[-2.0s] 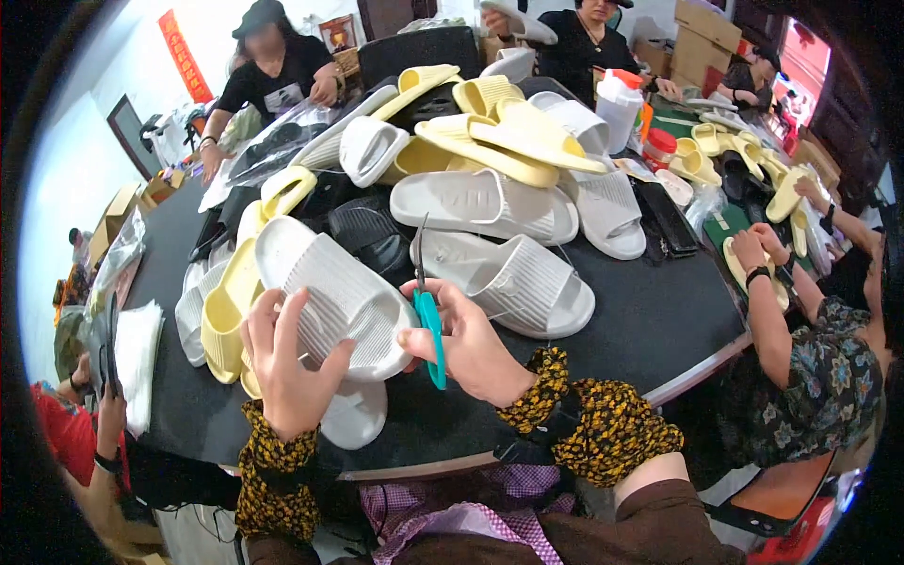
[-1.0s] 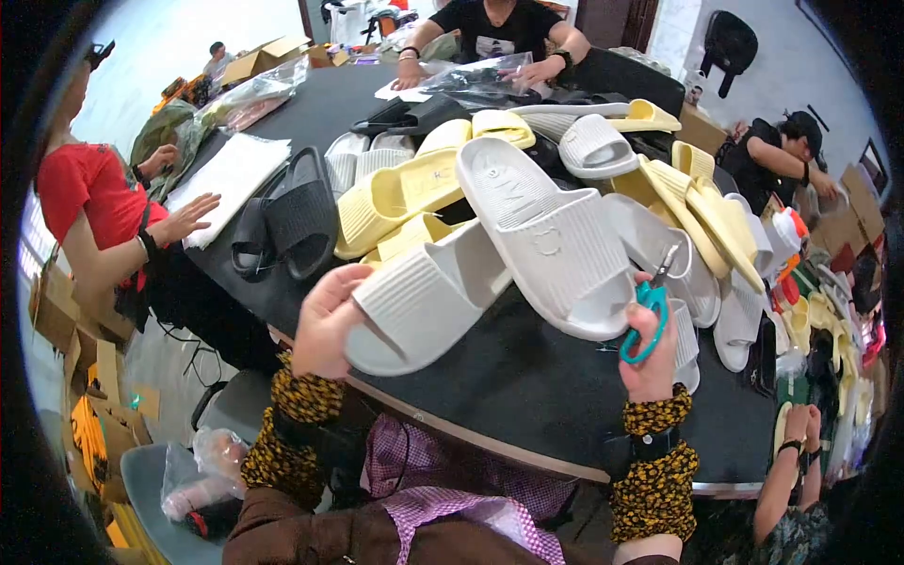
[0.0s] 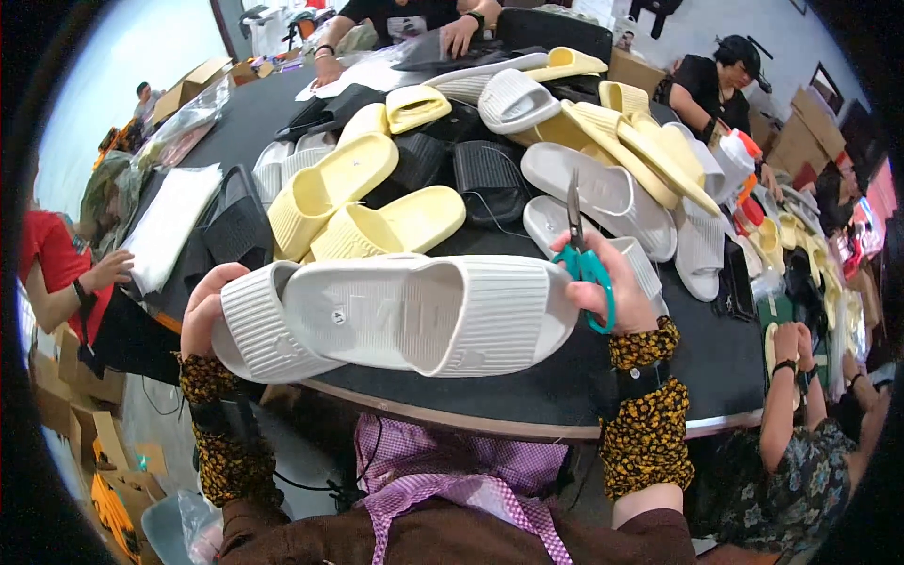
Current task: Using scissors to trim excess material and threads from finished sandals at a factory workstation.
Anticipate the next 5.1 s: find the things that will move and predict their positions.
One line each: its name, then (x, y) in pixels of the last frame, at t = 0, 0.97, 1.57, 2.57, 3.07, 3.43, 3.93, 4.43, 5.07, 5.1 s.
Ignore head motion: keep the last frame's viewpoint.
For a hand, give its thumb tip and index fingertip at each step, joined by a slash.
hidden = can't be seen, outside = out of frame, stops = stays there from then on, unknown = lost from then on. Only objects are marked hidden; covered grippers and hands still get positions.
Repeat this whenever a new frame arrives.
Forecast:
teal-handled scissors: (583, 264) (575, 252) (615, 230) (633, 228) (639, 227) (632, 227) (627, 227) (621, 232) (603, 239) (604, 245)
light grey slide sandal: (435, 315) (447, 321) (437, 240) (605, 101) stops
light grey slide sandal: (275, 325) (309, 338) (311, 276) (637, 85) stops
thin plastic string scraps: hidden hidden (598, 303) (598, 303) (598, 303) (594, 318) (468, 346) (206, 379) hidden hidden
left hand: (225, 294)/(244, 268) (268, 295)/(282, 265) (257, 252)/(275, 223) (538, 259)/(541, 223) (544, 305)/(547, 276) (548, 306)/(547, 290) (417, 305)/(404, 328) (218, 377)/(229, 392) (302, 413)/(298, 400) (321, 415)/(322, 405)
right hand: (571, 291)/(559, 244) (560, 275)/(554, 225) (604, 227)/(601, 205) (622, 224)/(623, 209) (630, 221)/(628, 206) (622, 220)/(622, 207) (613, 226)/(615, 206) (613, 219)/(606, 201) (597, 226)/(596, 204) (594, 224)/(593, 203)

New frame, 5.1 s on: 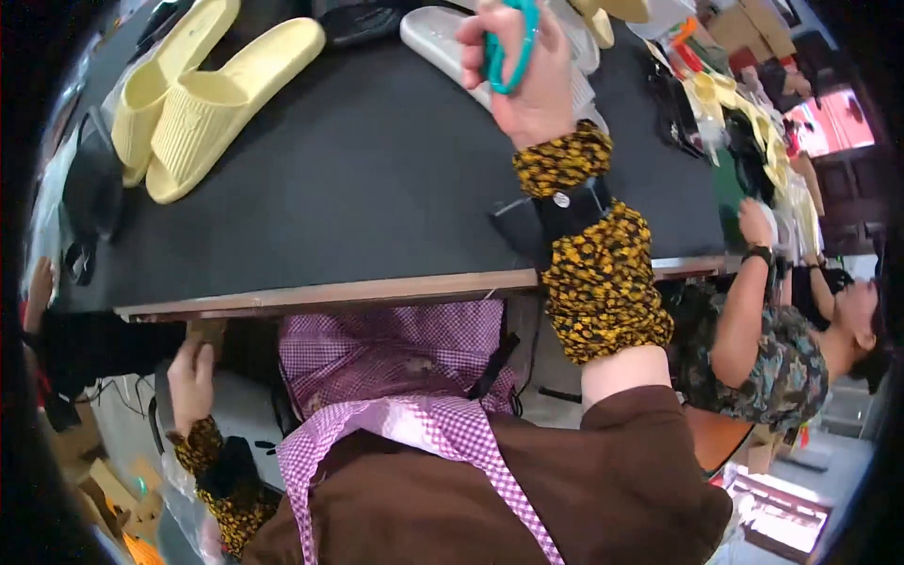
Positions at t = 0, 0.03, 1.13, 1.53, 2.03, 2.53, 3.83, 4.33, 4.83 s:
teal-handled scissors: (511, 31) (514, 38) (493, 44) (481, 46) outside hidden (445, 63) (441, 63) (449, 60)
yellow slide sandal: (226, 107) (226, 107) (226, 107) (226, 107) (226, 107) (297, 55) (465, 56) stops
yellow slide sandal: (162, 78) (162, 78) (162, 78) (162, 78) (162, 78) (192, 68) (317, 134) stops
yellow slide sandal: (219, 1) (219, 1) (219, 1) (219, 1) (219, 1) (219, 1) (225, 5) (202, 18) (203, 134)
yellow slide sandal: outside outside outside outside outside outside outside outside (175, 72)
left hand: (212, 346)/(205, 333) (227, 340)/(226, 328) (205, 339)/(216, 358) (127, 369)/(117, 355) (189, 171)/(198, 80) (228, 115)/(226, 74) (230, 30)/(229, 4) (182, 39)/(173, 25) (236, 217)/(212, 194)
right hand: (500, 9)/outside (495, 7)/outside (468, 36)/(469, 19) (459, 44)/(457, 28) outside unknown

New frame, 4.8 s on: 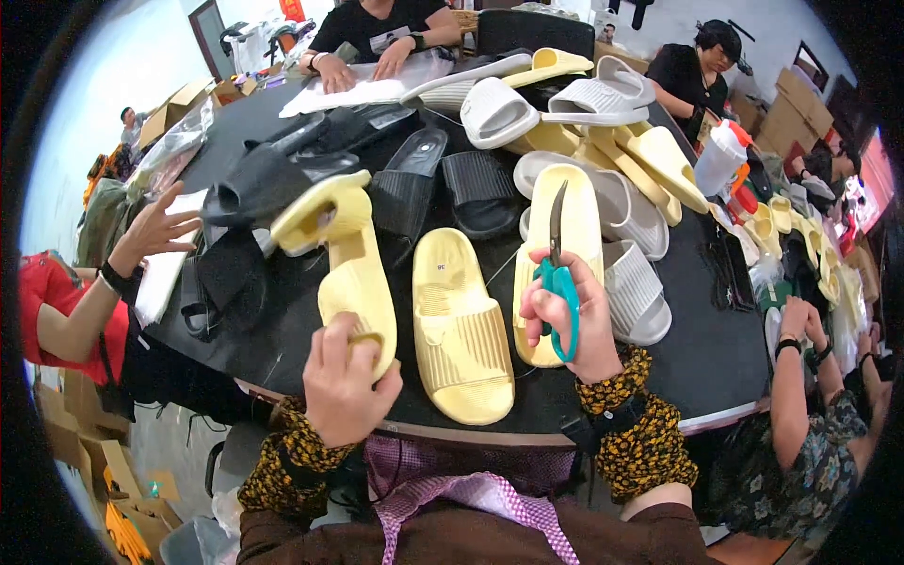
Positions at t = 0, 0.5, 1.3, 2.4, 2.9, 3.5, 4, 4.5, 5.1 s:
teal-handled scissors: (557, 282) (558, 285) (557, 285) (558, 287) (563, 286) (444, 420) (445, 433) (464, 435) (456, 460)
yellow slide sandal: (356, 290) (369, 307) (369, 307) (440, 315) (425, 318) (412, 304) (402, 303) (408, 304) (416, 315)
yellow slide sandal: (319, 210) (324, 274) stops
thin plastic tie string: hidden (265, 371) (265, 371) (381, 377) (356, 389) (359, 377) (358, 373) (391, 381) (385, 389)
left hand: (383, 366)/(372, 350) (362, 364)/(347, 352) (324, 348)/(315, 322) (375, 384)/(370, 364) (352, 393)/(349, 373) (326, 380)/(326, 369) (329, 375)/(321, 360) (361, 386)/(355, 381) (359, 397)/(351, 383)
right hand: (533, 296)/(531, 256) (538, 294)/(534, 260) (536, 295)/(534, 262) (538, 297)/(535, 261) (544, 294)/(543, 258) (437, 455)/(408, 413) (436, 460)/(404, 433) (452, 458)/(423, 433) (451, 489)/(415, 462)

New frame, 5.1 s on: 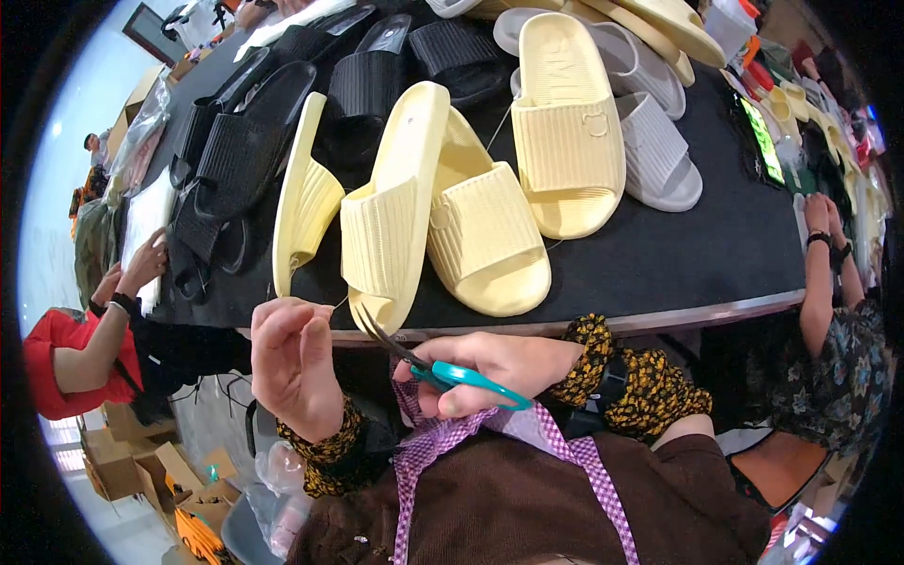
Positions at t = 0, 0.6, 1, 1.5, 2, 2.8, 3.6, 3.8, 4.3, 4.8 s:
teal-handled scissors: (445, 373) (428, 358) (436, 348) (437, 343) (438, 333) (451, 314) (453, 209) (457, 204) (469, 191) (516, 170)
yellow slide sandal: (393, 212) (404, 212) (406, 208) (390, 209) (390, 209) (390, 209) (392, 204) (394, 198) (357, 152) (410, 132)
thin plastic tie string: (338, 305) (348, 324) (346, 317) (252, 322) (168, 367) hidden hidden hidden hidden hidden
left hand: (321, 319)/(306, 305) (337, 334)/(327, 326) (328, 331)/(316, 323) (230, 362)/(222, 354) (197, 387)/(189, 378) (321, 354)/(328, 335) (340, 294)/(358, 276) (362, 289)/(389, 275) (361, 262)/(367, 230) (355, 252)/(356, 235)
right hand: (438, 410)/(403, 380) (416, 381)/(393, 370) (420, 367)/(401, 364) (425, 369)/(406, 356) (423, 358)/(399, 340) (438, 358)/(407, 301) (437, 239)/(417, 208) (441, 227)/(420, 203) (438, 232)/(431, 183) (474, 193)/(475, 140)

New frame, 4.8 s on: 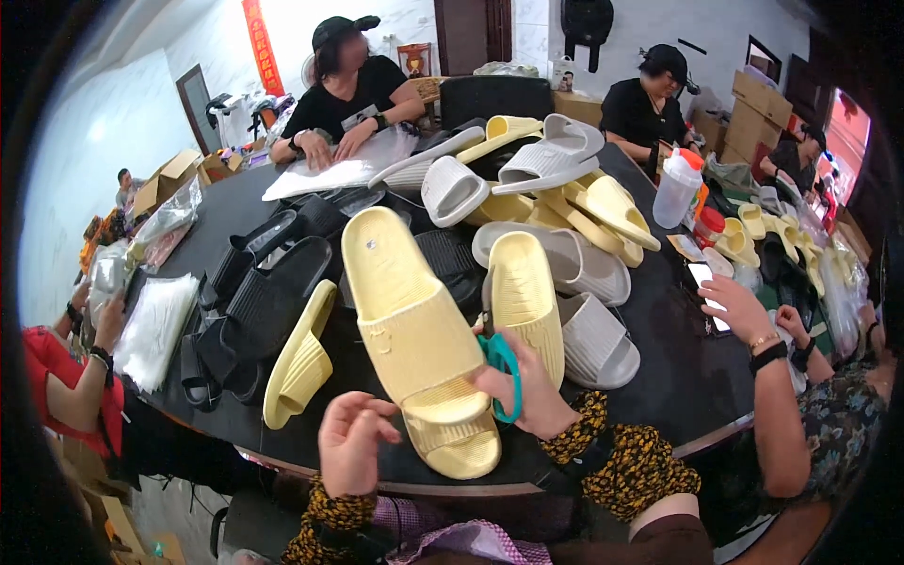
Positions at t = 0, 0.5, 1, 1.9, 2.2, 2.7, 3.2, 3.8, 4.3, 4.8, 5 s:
teal-handled scissors: (499, 359) (498, 358) (494, 368) (465, 411) (468, 408) (494, 375) (550, 369) (618, 349) (634, 324) (648, 291) (633, 291)
yellow slide sandal: (415, 318) (413, 322) (403, 351) (392, 444) (397, 445) (421, 405) (467, 374) (542, 342) (563, 307) (573, 272) (565, 274)
yellow slide sandal: (299, 357) (281, 352) (259, 347) (268, 395) (286, 385) (344, 341) (425, 298) (489, 263) (518, 226) (530, 199) (521, 206)
left hand: (369, 411)/(370, 397) (255, 419)/(245, 414) (216, 389)/(226, 385) (210, 371)/(230, 363) (223, 361)/(250, 356) (298, 371)/(331, 358) (393, 349)/(419, 359) (478, 315)/(484, 324) (498, 281)/(526, 308) (419, 266)/(412, 251) (384, 268)/(366, 251)
right hand: (468, 376)/(469, 335) (467, 377)/(468, 335) (469, 396)/(464, 352) (458, 449)/(435, 407) (454, 448)/(433, 405) (481, 406)/(461, 364) (527, 394)/(525, 354) (593, 362)/(597, 328) (608, 330)/(618, 298) (627, 291)/(633, 262) (613, 292)/(619, 266)

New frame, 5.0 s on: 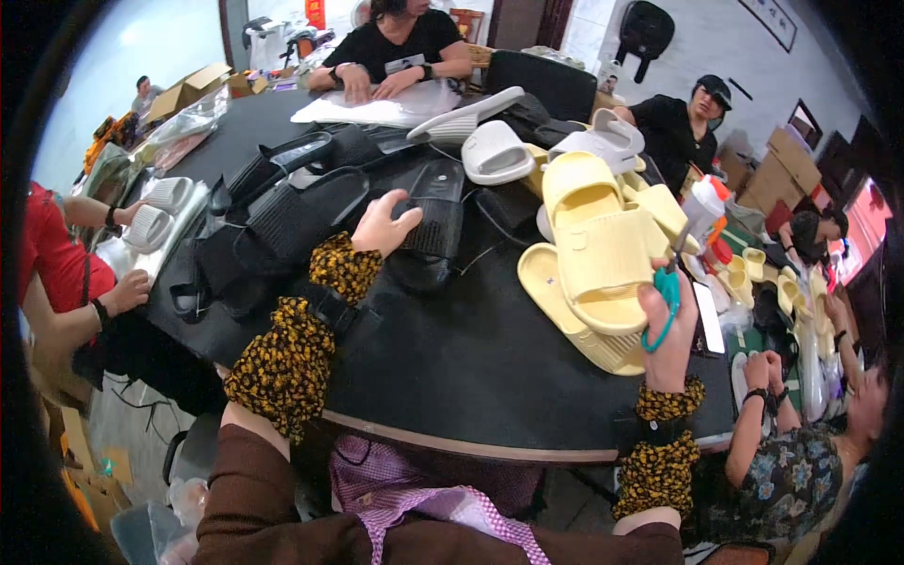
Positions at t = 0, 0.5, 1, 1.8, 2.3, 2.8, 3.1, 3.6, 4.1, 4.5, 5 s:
teal-handled scissors: (664, 290) (667, 279) (594, 282) (570, 309) (599, 293) (543, 305) (535, 312) (532, 316) (525, 321) (520, 325) (527, 322)
yellow slide sandal: (603, 258) (602, 244) (551, 261) (565, 271) stops
yellow slide sandal: (579, 184) (581, 165) (555, 182) stops
black slide sandal: (429, 225) (479, 233) (470, 232) (478, 226) stops
black slide sandal: (301, 216) (301, 216) (301, 216) (322, 222) (445, 286) stops
left hand: (418, 211)/(402, 190) (477, 240)/(462, 214) (476, 268)/(464, 231) (282, 231)/(282, 210) (505, 302)/(522, 271) (467, 403)/(485, 369) (446, 392)/(459, 365) (383, 348)/(395, 331) (363, 331)/(370, 311) (335, 314)/(337, 287) (361, 346)/(365, 317)
right hand: (648, 285)/(654, 264) (646, 271)/(657, 251) (581, 288)/(598, 256) (537, 327)/(545, 281) (570, 302)/(574, 261) (519, 319)/(517, 283) (514, 327)/(509, 296) (512, 326)/(505, 300) unknown

